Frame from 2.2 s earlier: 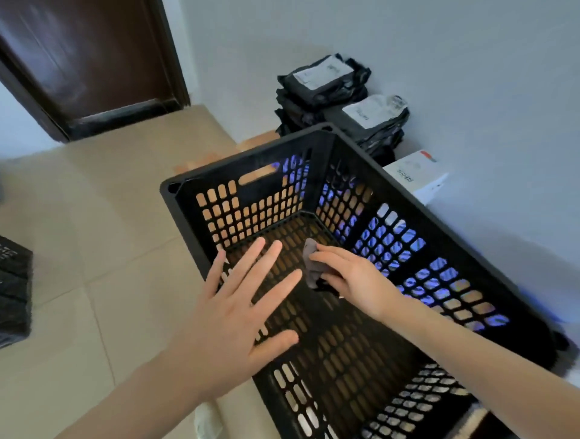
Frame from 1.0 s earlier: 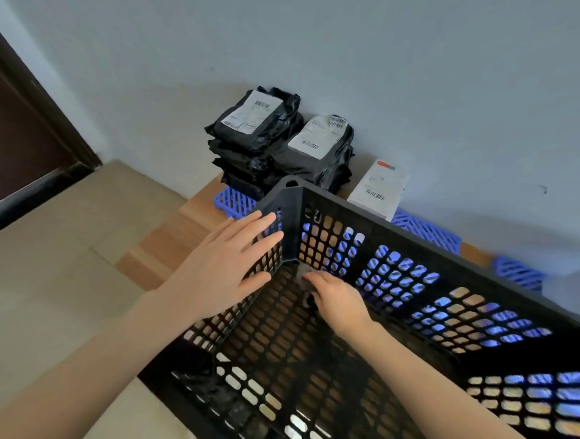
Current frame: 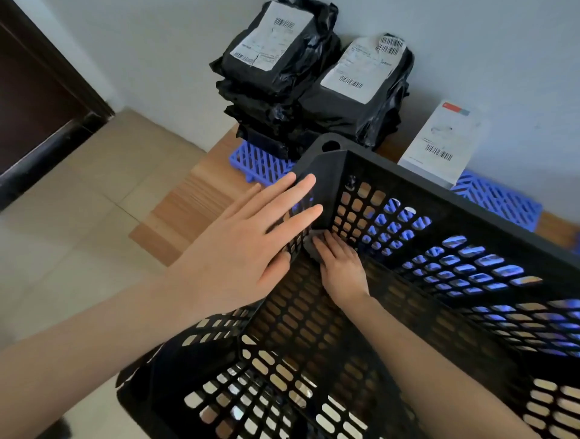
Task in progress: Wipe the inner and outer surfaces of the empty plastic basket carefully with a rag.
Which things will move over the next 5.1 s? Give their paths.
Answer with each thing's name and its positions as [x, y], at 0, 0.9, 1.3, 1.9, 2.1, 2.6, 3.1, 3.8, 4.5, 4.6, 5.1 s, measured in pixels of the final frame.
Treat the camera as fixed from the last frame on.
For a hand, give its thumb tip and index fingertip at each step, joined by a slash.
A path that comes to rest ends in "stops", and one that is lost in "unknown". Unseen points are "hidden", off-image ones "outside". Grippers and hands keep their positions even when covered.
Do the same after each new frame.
gray and green rag: [314, 244] [258, 327] [318, 259] [303, 291] [339, 264] [285, 366] [355, 279] [365, 289] [365, 300] [369, 296] [354, 314]
left hand: [283, 245]/[316, 203] [293, 248]/[313, 206] [293, 247]/[313, 201] [297, 249]/[314, 202] [299, 250]/[315, 202] [299, 251]/[315, 205] [299, 253]/[314, 205] [300, 273]/[316, 220] [303, 278]/[318, 222] [303, 279]/[319, 223] [299, 276]/[319, 221]
right hand: [320, 259]/[319, 234] [275, 348]/[258, 335] [331, 284]/[321, 260] [323, 308]/[306, 292] [363, 281]/[348, 260] [301, 391]/[285, 376] [377, 304]/[363, 282] [387, 309]/[374, 288] [385, 321]/[372, 300] [383, 315]/[370, 290] [374, 331]/[359, 315]

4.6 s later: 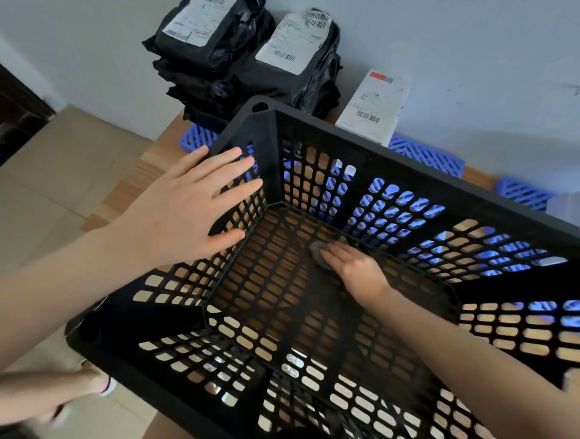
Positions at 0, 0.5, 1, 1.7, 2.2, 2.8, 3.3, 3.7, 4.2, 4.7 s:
gray and green rag: [320, 253] [308, 271] [284, 354] [296, 336] [339, 246] [294, 365] [347, 268] [309, 363] [352, 282] [370, 256]
left hand: [243, 228]/[255, 179] [241, 229]/[254, 177] [240, 227]/[253, 174] [240, 225]/[252, 173] [238, 229]/[252, 174] [237, 229]/[255, 177] [257, 253]/[281, 202] [322, 218]/[354, 174] [339, 209]/[370, 160] [325, 213]/[348, 169]
right hand: [334, 268]/[321, 248] [327, 283]/[313, 271] [297, 379]/[281, 373] [312, 371]/[291, 357] [364, 272]/[348, 251] [311, 379]/[306, 379] [356, 287]/[346, 266] [328, 383]/[320, 382] [357, 305]/[347, 285] [389, 271]/[377, 256]

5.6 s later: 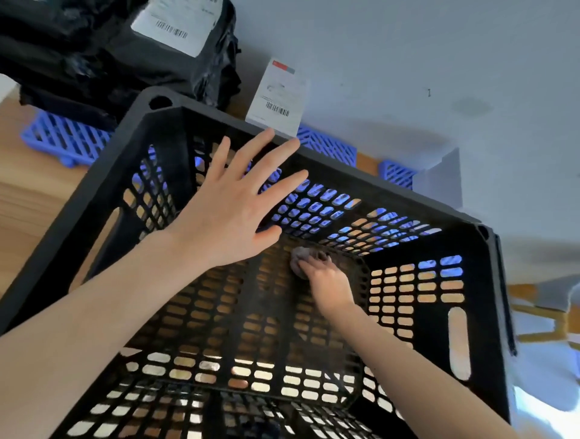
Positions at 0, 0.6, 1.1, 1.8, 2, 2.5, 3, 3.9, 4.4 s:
gray and green rag: [303, 260] [313, 352] [328, 266] [334, 293] [337, 283] [332, 360] [352, 283] [368, 291] [360, 371]
left hand: [276, 226]/[298, 171] [298, 277]/[331, 234] [328, 220]/[375, 210] [376, 239]/[410, 241] [374, 237]/[405, 241] [377, 238]/[400, 241] [369, 244]/[393, 243] [380, 242]/[389, 247] [384, 242]/[390, 247]
right hand: [310, 271]/[299, 258] [320, 347]/[307, 339] [320, 278]/[322, 261] [328, 308]/[341, 295] [322, 263]/[335, 256] [312, 363]/[337, 362] [327, 277]/[347, 267] [342, 273]/[358, 264] [345, 378]/[363, 372]

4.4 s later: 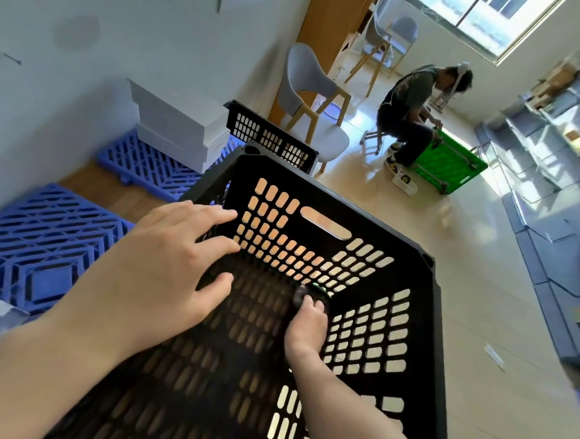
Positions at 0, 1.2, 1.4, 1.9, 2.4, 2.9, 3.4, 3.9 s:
gray and green rag: [309, 295] [272, 303] [306, 304] outside hidden hidden hidden hidden
left hand: [230, 275]/[231, 254] [219, 287]/[243, 260] [224, 303]/[241, 268] unknown
right hand: [312, 313]/[310, 292] [271, 304]/[273, 275] [308, 300]/[307, 282] outside unknown

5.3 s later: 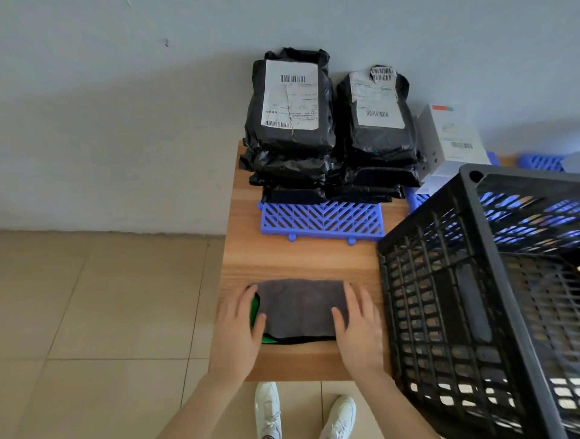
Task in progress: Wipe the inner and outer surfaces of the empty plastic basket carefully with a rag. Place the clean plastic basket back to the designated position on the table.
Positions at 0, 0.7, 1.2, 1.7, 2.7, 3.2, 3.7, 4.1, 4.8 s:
gray and green rag: [299, 310] [300, 312] [256, 305] stops
left hand: [261, 316]/[254, 289] [275, 342]/[272, 317] [233, 311]/[228, 283] [252, 343]/[248, 313] [409, 338]/[410, 301] outside outside outside outside
right hand: [335, 309]/[350, 283] [340, 320]/[353, 307] [253, 316]/[261, 283] [256, 359]/[263, 323] [560, 374]/[526, 315] outside outside outside outside

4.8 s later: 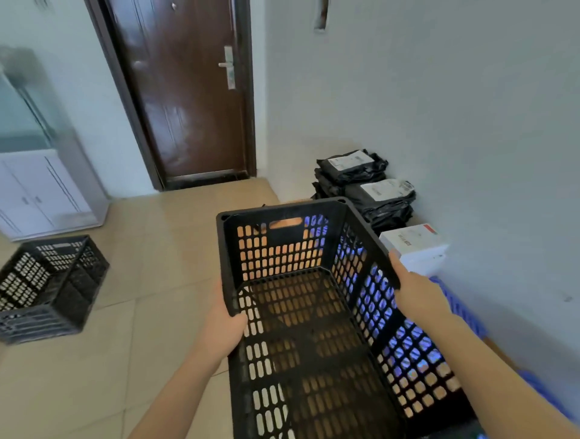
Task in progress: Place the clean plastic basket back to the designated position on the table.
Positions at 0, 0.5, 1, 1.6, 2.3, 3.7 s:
black perforated plastic basket: [322, 330] [298, 353] [294, 436] outside outside outside
left hand: [258, 304]/[240, 271] [196, 352]/[193, 304] [138, 437]/[166, 360] outside unknown
right hand: [400, 287]/[395, 247] [384, 361]/[393, 310] outside unknown

